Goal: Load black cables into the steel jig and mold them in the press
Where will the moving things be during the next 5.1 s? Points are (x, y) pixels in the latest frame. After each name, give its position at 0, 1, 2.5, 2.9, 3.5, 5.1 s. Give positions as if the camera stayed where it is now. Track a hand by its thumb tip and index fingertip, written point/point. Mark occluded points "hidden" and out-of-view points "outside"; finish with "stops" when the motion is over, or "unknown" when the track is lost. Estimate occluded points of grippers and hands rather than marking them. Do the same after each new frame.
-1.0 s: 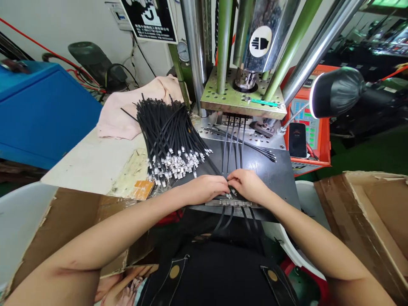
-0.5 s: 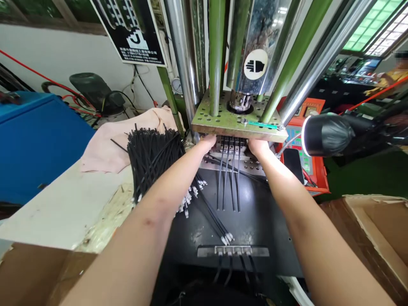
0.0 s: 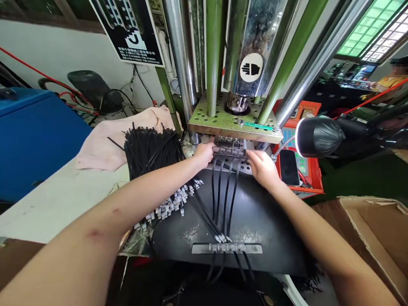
steel jig bar: (227, 248) (227, 248) (228, 143) (228, 144) (227, 142) hidden
steel jig bar: (229, 152) (265, 209) (260, 211) stops
bunch of four black cables: (224, 197) (229, 224) hidden hidden hidden hidden
bunch of four black cables: (229, 267) (229, 267) (223, 173) (223, 175) (227, 176) (227, 176)
left hand: (218, 149)/(217, 153) (246, 191)/(242, 198) unknown
right hand: (250, 159)/(246, 151) (285, 222)/(278, 201) (247, 136)/(243, 130) (242, 144)/(238, 139) (259, 234)/(242, 234) (278, 246)/(267, 232)

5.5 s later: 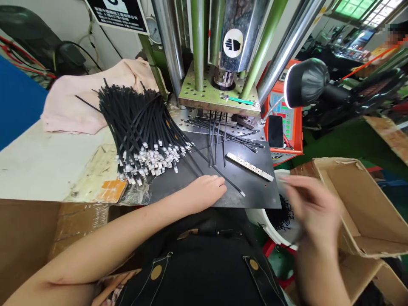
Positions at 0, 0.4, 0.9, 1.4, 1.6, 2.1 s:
bunch of four black cables: hidden hidden hidden hidden (246, 193) (255, 203)
left hand: (221, 191)/(219, 195) (163, 209)/(177, 194) (126, 222)/(140, 214) (222, 155)/(225, 156) (247, 163)/(250, 164) (252, 172)/(258, 168)
right hand: (286, 189)/(282, 184) (258, 168)/(254, 171) (251, 196)/(249, 197) (269, 172)/(266, 172) (263, 171)/(260, 172) (259, 177)/(257, 173)

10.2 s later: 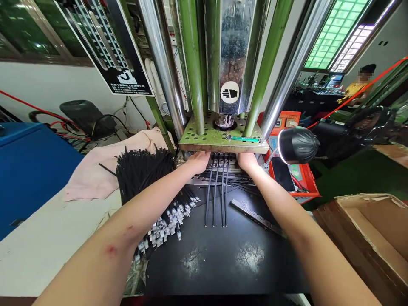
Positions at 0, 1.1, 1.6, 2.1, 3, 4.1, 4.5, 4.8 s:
steel jig bar: (258, 218) (258, 218) (258, 218) (250, 210) (233, 257) (230, 247) (235, 247) (234, 248)
left hand: (205, 163)/(211, 153) (170, 273)/(166, 293) (168, 277)/(170, 293) outside (196, 277)/(201, 257) unknown

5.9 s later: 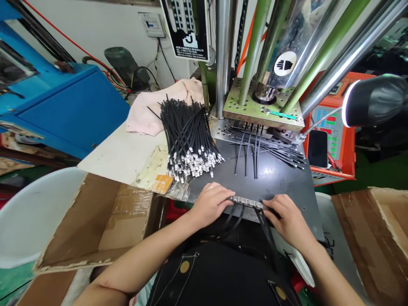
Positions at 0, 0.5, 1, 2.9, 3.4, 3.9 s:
steel jig bar: (246, 202) (249, 205) (234, 192) (247, 204) stops
steel jig bar: hidden hidden hidden (253, 123) (269, 147) (292, 184)
bunch of four black cables: (249, 151) hidden hidden (245, 155) (252, 176) (269, 202)
left hand: (231, 202)/(234, 195) (236, 209)/(237, 200) (233, 208)/(235, 200) (252, 108)/(250, 112) (260, 137)/(255, 140) (284, 165)/(276, 170)
right hand: (267, 210)/(264, 207) (222, 159)/(217, 160) (219, 151)/(219, 159) (274, 109)/(273, 101) (292, 162)/(283, 156) outside

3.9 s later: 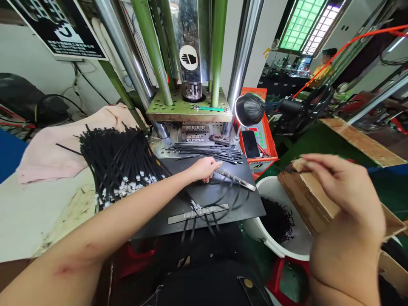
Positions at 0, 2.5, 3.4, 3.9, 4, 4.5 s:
steel jig bar: (198, 212) (195, 130) (193, 132) hidden hidden hidden
bunch of four black cables: (200, 229) (194, 163) stops
left hand: (221, 165)/(217, 171) (179, 136)/(186, 125) (151, 237)/(150, 250) (155, 231)/(157, 244) (155, 231)/(158, 245) (187, 204)/(189, 206)
right hand: (297, 163)/(290, 157) (208, 129)/(206, 126) (240, 219)/(238, 220) (240, 216)/(237, 216) (239, 217)/(234, 213) (231, 189)/(233, 182)

